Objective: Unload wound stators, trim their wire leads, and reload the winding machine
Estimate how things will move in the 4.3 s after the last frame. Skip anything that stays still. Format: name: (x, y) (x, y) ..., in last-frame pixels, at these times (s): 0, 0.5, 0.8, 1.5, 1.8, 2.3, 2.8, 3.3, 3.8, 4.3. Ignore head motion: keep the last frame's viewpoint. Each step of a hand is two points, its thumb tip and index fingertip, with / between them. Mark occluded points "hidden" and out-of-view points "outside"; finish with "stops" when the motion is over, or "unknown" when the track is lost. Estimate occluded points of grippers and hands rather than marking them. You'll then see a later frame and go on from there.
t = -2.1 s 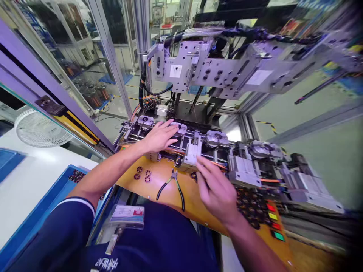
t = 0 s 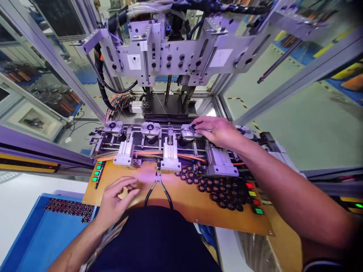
bare black stator core: hidden hidden hidden (218, 199) (218, 201) (197, 227) (234, 153) (245, 129) (242, 128) (242, 130)
left hand: (137, 191)/(139, 182) (133, 189)/(136, 182) (166, 164)/(171, 155) (189, 143)/(194, 133) (202, 173)/(208, 149) (199, 235)/(201, 214) (158, 203)/(159, 186) (132, 193)/(131, 179) (137, 199)/(135, 186) (138, 207)/(137, 193)
right hand: (196, 129)/(192, 131) (204, 133)/(192, 131) (204, 133)/(194, 129) (238, 227)/(233, 216) (219, 206)/(215, 200) (202, 231)/(200, 234) (233, 160)/(228, 159) (250, 131)/(241, 131) (247, 131)/(237, 133) (252, 135)/(237, 130)

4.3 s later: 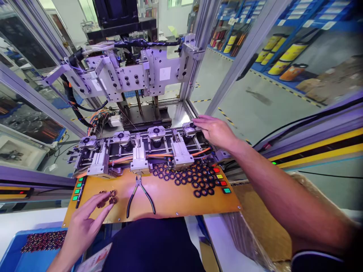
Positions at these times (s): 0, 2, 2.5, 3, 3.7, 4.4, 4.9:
red wire-wound stator: hidden (88, 211) (84, 218) outside outside outside outside
left hand: (111, 209)/(111, 196) (93, 209)/(88, 200) (91, 216)/(78, 210) outside outside outside outside

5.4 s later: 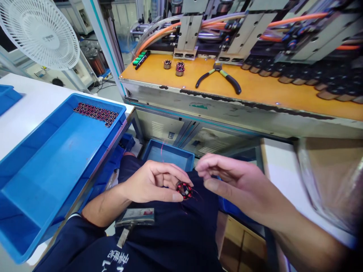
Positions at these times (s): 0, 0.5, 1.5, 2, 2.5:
red wire-wound stator: (184, 190) (182, 188) (185, 195) (185, 198) (186, 194)
left hand: (182, 203)/(191, 184) (181, 202)/(186, 178) (185, 225)/(193, 189) (184, 216)/(192, 192) (188, 222)/(195, 189)
right hand: (196, 180)/(195, 175) (189, 177)/(197, 190) (194, 195)/(198, 210) (205, 207)/(196, 202) (201, 195)/(197, 200)

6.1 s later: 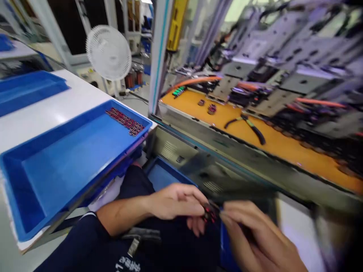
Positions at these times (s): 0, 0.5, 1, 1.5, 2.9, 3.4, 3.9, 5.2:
cutting pliers with black and green handles: (245, 123) (245, 123) (245, 123) (245, 123) (245, 123) (247, 122) hidden (204, 222)
red wire-wound stator: (210, 213) (207, 199) (207, 197) (216, 200) (204, 202) (199, 186) (187, 177) (195, 186)
left hand: (206, 216)/(211, 213) (209, 212)/(200, 194) (209, 210)/(205, 194) (201, 197)/(200, 182) (208, 212)/(218, 206) (199, 197)/(207, 195) (189, 185)/(192, 181) (197, 194)/(203, 190)
right hand: (223, 217)/(220, 220) (224, 205)/(223, 210) (210, 203)/(205, 203) (217, 199)/(221, 200) (234, 221)/(214, 208) (240, 127)/(252, 122) unknown

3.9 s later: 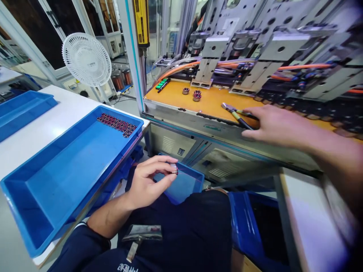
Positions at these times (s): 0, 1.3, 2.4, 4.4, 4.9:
cutting pliers with black and green handles: hidden (202, 209) (211, 223) hidden hidden
red wire-wound stator: (172, 169) (183, 177) (183, 181) (123, 188) (115, 136)
left hand: (176, 177)/(178, 172) (186, 184)/(190, 179) (181, 187)/(188, 179) (122, 184)/(129, 180) (120, 134)/(119, 133)

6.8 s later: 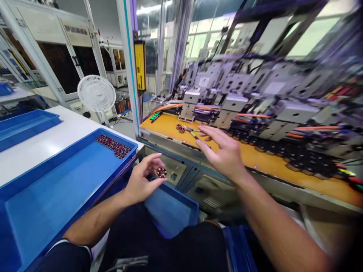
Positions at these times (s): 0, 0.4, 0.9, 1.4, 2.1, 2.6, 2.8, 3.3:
copper wire-wound stator: (162, 173) (169, 192) (172, 203) (173, 210) (173, 221) (177, 238) (173, 228) (174, 228)
left hand: (167, 180)/(162, 155) (171, 202)/(164, 171) (171, 214)/(164, 179) (168, 219)/(169, 193) (170, 229)/(175, 211) (172, 246)/(179, 226) (169, 238)/(175, 217) (170, 239)/(176, 218)
right hand: (195, 141)/(196, 130) (186, 217)/(180, 221) (176, 201)/(180, 213) (183, 206)/(180, 220) (179, 213)/(183, 226) (167, 216)/(172, 224) (172, 203)/(179, 215) (175, 217)/(178, 230)

